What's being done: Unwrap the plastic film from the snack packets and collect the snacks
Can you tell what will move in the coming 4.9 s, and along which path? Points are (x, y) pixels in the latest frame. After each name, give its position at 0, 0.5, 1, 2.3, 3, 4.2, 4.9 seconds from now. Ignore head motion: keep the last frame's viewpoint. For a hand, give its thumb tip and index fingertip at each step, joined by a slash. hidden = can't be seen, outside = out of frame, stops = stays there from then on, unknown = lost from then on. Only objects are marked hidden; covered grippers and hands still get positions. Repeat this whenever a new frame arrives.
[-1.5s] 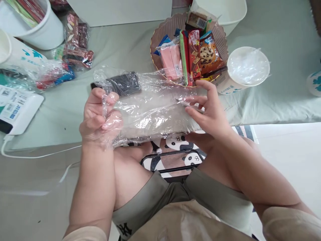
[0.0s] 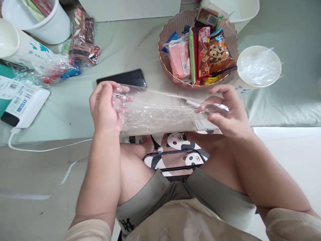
clear plastic film: (166, 110) (168, 115) (159, 134) (163, 112) (166, 109) (185, 152) (206, 207)
left hand: (114, 77)/(117, 89) (136, 101)/(120, 78) (154, 108)/(152, 83) (151, 102)/(140, 102) (121, 80)/(120, 86) (175, 159)/(170, 147) (194, 215)/(202, 208)
right hand: (203, 116)/(208, 99) (199, 107)/(207, 100) (169, 131)/(167, 119) (180, 122)/(179, 126) (182, 117)/(183, 123) (207, 173)/(207, 147) (226, 231)/(218, 215)

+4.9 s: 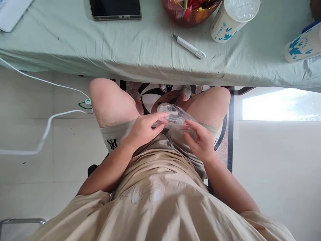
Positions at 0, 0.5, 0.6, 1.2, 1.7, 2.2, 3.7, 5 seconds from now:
clear plastic film: (173, 117) (174, 122) (177, 122) (172, 113) (175, 116) (171, 126) (182, 101) hidden
left hand: (163, 124)/(170, 117) (170, 130)/(172, 112) (173, 123)/(172, 109) (155, 96)/(151, 96) (173, 118)/(169, 111) (158, 108)/(162, 120) (184, 103)/(182, 86) outside/(166, 11)
right hand: (185, 132)/(181, 122) (184, 121)/(187, 121) (191, 112)/(193, 109) (180, 114)/(182, 123) (183, 117)/(182, 120) (184, 124)/(183, 133) (182, 103)/(186, 106) (223, 28)/(228, 22)

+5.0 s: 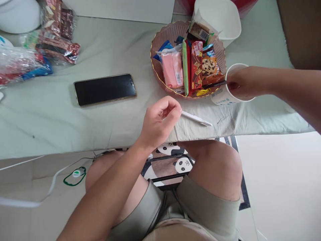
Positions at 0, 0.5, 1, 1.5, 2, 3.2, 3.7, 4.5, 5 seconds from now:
clear plastic film: (55, 47) (55, 47) (55, 47) (58, 49) (96, 64) (166, 119) (169, 116) (165, 111) (161, 110)
bundle of brown and green snack packets: (57, 48) (57, 48) (57, 48) (60, 51) (100, 70) (166, 121) (169, 120) (166, 115) (162, 114)
white utility knife: (195, 118) (195, 118) (195, 118) (195, 118) (195, 118) (193, 118) (207, 120) (178, 132) (172, 137)
left hand: (181, 108)/(179, 118) (162, 101)/(160, 113) (13, 77)/(53, 114) (7, 82)/(23, 105) (80, 90)/(77, 77) (170, 128)/(168, 103) (168, 121)/(171, 115) (159, 122)/(161, 117) unknown
right hand: (223, 86)/(229, 84) (215, 66)/(219, 61) (232, 68)/(234, 71) (57, 68)/(56, 45) (106, 102)/(116, 83) (196, 126)/(196, 126) (208, 124)/(198, 133) (173, 138)/(175, 146) (172, 145)/(174, 154)

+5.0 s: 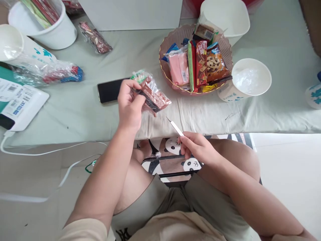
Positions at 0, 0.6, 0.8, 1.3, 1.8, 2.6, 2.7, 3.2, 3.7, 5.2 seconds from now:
clear plastic film: (168, 106) (157, 105) (166, 110) (171, 107) (173, 123) (163, 127) (171, 122) (155, 132) (159, 141) (101, 127)
bundle of brown and green snack packets: (168, 109) (160, 108) (168, 113) (173, 111) (177, 123) (188, 119) (188, 119) (183, 121) (178, 124) (163, 134)
white utility knife: (178, 130) (195, 110) stops
right hand: (178, 138)/(180, 147) (196, 117)/(196, 110) (180, 118)/(180, 101) (188, 110)/(189, 114) (180, 117)/(183, 108) (186, 115)/(190, 102) (185, 115)/(191, 101) (186, 115)/(187, 99) (180, 119)/(183, 107) (171, 125)/(161, 119)

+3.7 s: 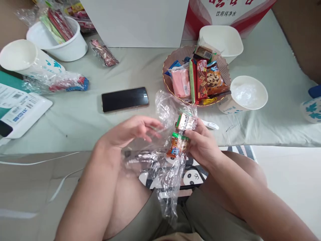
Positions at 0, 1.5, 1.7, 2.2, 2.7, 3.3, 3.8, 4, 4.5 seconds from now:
clear plastic film: (163, 154) (103, 137) (116, 128) (120, 118) (117, 117) (129, 143) (184, 121) (182, 121) (170, 119)
bundle of brown and green snack packets: (182, 136) (166, 145) (172, 140) (191, 50) (175, 59) (180, 57) stops
left hand: (152, 125)/(162, 127) (53, 94)/(98, 103) (67, 86)/(76, 101) (91, 87)/(103, 106) (93, 89)/(105, 108) (132, 97)/(135, 116) (113, 92)/(155, 100) (155, 115)/(150, 120) (118, 108)/(129, 132)
right hand: (183, 130)/(185, 118) (174, 136)/(164, 129) (171, 143)/(174, 123) (193, 46)/(202, 24) (181, 65)/(172, 53) (167, 143)/(166, 131) (234, 115)/(230, 119) (232, 112)/(231, 115) (228, 122)/(244, 99)

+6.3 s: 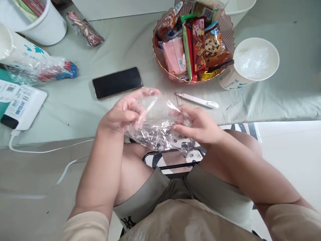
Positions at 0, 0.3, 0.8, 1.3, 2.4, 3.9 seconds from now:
clear plastic film: (160, 127) (167, 108) (160, 93) (158, 91) (170, 134) (170, 118)
left hand: (144, 116)/(156, 94) (116, 77)/(123, 83) (160, 110)/(156, 105) (159, 127)/(124, 79) (168, 145)/(159, 115) (161, 110)/(159, 105)
right hand: (169, 133)/(170, 120) (179, 109)/(191, 114) (185, 111)/(187, 106) (183, 128)/(181, 99) (189, 129)/(197, 138) (179, 125)/(183, 128)

